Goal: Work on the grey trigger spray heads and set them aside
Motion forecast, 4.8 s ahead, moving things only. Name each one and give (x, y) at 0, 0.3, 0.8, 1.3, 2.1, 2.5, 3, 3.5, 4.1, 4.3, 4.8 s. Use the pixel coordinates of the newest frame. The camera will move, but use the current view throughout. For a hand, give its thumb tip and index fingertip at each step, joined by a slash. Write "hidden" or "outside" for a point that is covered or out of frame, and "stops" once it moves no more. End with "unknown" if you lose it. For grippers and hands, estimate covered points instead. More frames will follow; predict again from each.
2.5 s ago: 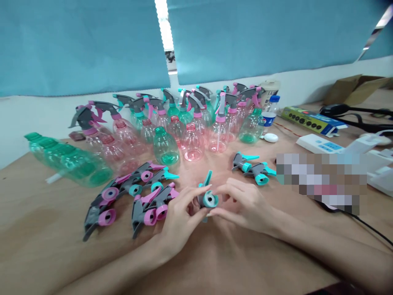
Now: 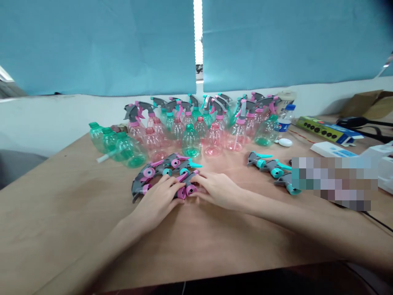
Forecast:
grey spray head with pink trigger: (177, 189) (167, 192) (208, 192) (226, 180) (230, 182) (232, 183) (229, 176) (230, 179) (232, 180) (233, 180) (229, 179)
grey spray head with pink trigger: (190, 183) (190, 182) (200, 177) (190, 182) stops
small white ring gasket: hidden (170, 191) (213, 195) hidden hidden hidden (230, 177) (231, 181) (234, 183) stops
left hand: (184, 198)/(187, 187) (171, 195)/(175, 188) (215, 200)/(218, 189) (232, 190)/(235, 179) (231, 177)/(235, 177) (238, 196)/(240, 181) (229, 183)/(231, 174) (230, 185)/(232, 178) (236, 188)/(233, 185) stops
right hand: (193, 193)/(192, 185) (194, 189)/(194, 187) (219, 179)/(212, 174) (239, 172)/(233, 163) (241, 176)/(236, 174) (243, 171)/(238, 171) (238, 183)/(237, 177) (236, 185)/(231, 177) (234, 189)/(237, 186) (235, 188)/(236, 186) (235, 188)/(238, 194)

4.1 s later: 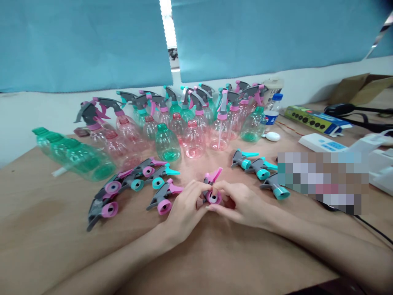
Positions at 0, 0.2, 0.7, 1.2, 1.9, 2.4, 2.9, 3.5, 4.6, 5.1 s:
grey spray head with pink trigger: (211, 193) (212, 193) (209, 191) (207, 188) (206, 187) (213, 193) stops
small white ring gasket: (212, 197) (213, 197) (214, 196) (215, 194) (219, 180) (212, 181) (212, 194) stops
left hand: (216, 202)/(212, 199) (217, 204)/(213, 201) (215, 203)/(215, 199) (212, 197)/(212, 191) (209, 196)/(210, 189) (216, 204)/(215, 195) (217, 204)/(213, 193) (215, 202)/(216, 191) stops
right hand: (212, 206)/(215, 202) (211, 207)/(214, 202) (212, 205)/(217, 210) (215, 199)/(219, 198) (223, 180)/(222, 181) (226, 193)/(211, 189) (218, 195)/(202, 179) (224, 198)/(218, 196) (218, 200)/(217, 197) (218, 207)/(219, 202)

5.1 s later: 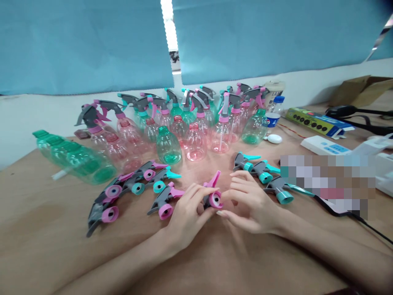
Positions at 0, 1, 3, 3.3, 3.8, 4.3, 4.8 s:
grey spray head with pink trigger: (212, 196) (209, 191) (252, 179) stops
grey spray head with pink trigger: (163, 201) (163, 201) (163, 201) (165, 206) (166, 209) (205, 195) (209, 195)
left hand: (216, 206)/(218, 195) (212, 201)/(214, 187) (233, 197)/(239, 185) (174, 204)/(181, 197) (168, 216)/(182, 205) (207, 203)/(211, 193) (210, 204)/(215, 191)
right hand: (221, 212)/(223, 207) (222, 205)/(218, 199) (231, 219)/(231, 206) (220, 204)/(218, 194) (217, 199)/(213, 194) (216, 209)/(213, 202) (215, 209)/(210, 198)

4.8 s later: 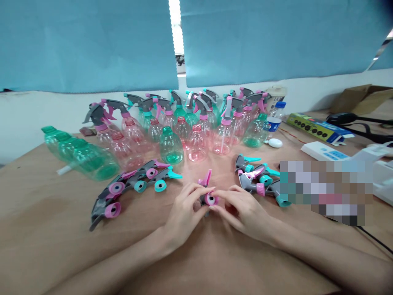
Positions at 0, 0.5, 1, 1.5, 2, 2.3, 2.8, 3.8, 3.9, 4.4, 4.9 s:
grey spray head with pink trigger: (209, 195) (210, 197) (213, 199) (211, 198) (208, 193) (207, 193) (207, 193) (209, 193) (208, 193) (201, 184) (202, 186)
small white ring gasket: (211, 199) (213, 201) (215, 204) (213, 200) (211, 196) (211, 197) (212, 196) (219, 188) (223, 178) (216, 195) (215, 195)
left hand: (210, 204)/(216, 191) (211, 205)/(218, 194) (210, 207)/(218, 202) (212, 207)/(220, 196) (212, 201)/(216, 190) (210, 202)/(216, 192) (210, 202)/(215, 191) (211, 203)/(215, 194) (210, 202)/(215, 193) (205, 190)/(202, 181) (207, 193)/(204, 183)
right hand: (216, 208)/(211, 197) (215, 210)/(214, 203) (216, 214)/(212, 206) (212, 214)/(218, 214) (217, 203)/(216, 203) (218, 204)/(214, 202) (220, 204)/(216, 205) (226, 195)/(219, 191) (230, 187)/(222, 184) (221, 194)/(215, 193) (257, 198)/(248, 189)

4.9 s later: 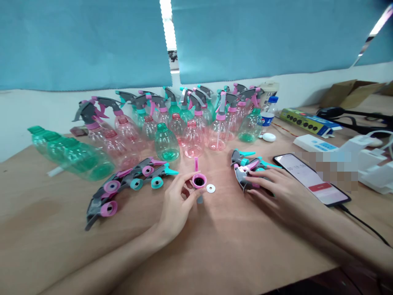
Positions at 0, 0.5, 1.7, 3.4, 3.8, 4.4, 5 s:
grey spray head with pink trigger: (246, 178) (239, 170) stops
small white ring gasket: (211, 188) (211, 188) (202, 181) (198, 186) (198, 186) (196, 186) (204, 187)
left hand: (203, 187)/(201, 178) (205, 189)/(202, 179) (202, 189)/(202, 178) (200, 191)/(202, 183) (201, 191)/(203, 187) (197, 190)/(200, 181) (201, 192)/(207, 176)
right hand: (252, 190)/(244, 182) (237, 179)/(235, 176) (202, 177)/(202, 182) (204, 178)/(204, 188) (207, 182)/(205, 191) (206, 178)/(211, 188) (212, 168)/(210, 167)

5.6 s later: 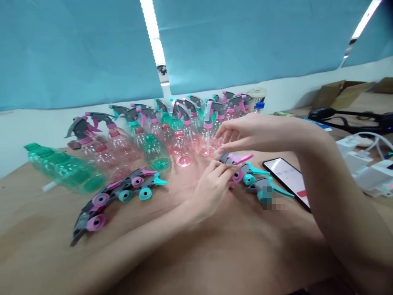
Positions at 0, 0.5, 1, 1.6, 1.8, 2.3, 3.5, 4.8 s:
grey spray head with pink trigger: (233, 168) (242, 183) (243, 204) (239, 203) stops
grey spray head with pink trigger: (87, 223) (87, 223) (87, 223) (87, 223) (87, 223) (78, 247) (74, 256) (180, 209)
grey spray head with pink trigger: (99, 199) (99, 199) (99, 199) (99, 199) (99, 199) (99, 199) (113, 264) (100, 226)
left hand: (234, 181)/(241, 171) (241, 201)/(249, 199) (255, 220)/(255, 211) (193, 213)/(201, 206) (110, 222)/(119, 209) (84, 247)/(98, 233) (84, 257)/(96, 244) (188, 215)/(189, 204)
right hand: (221, 151)/(222, 148) (222, 153)/(226, 150) (221, 155)/(224, 149) (199, 182)/(199, 172) (178, 206)/(175, 199) (116, 237)/(114, 200) (123, 282)/(116, 288) (190, 223)/(194, 214)

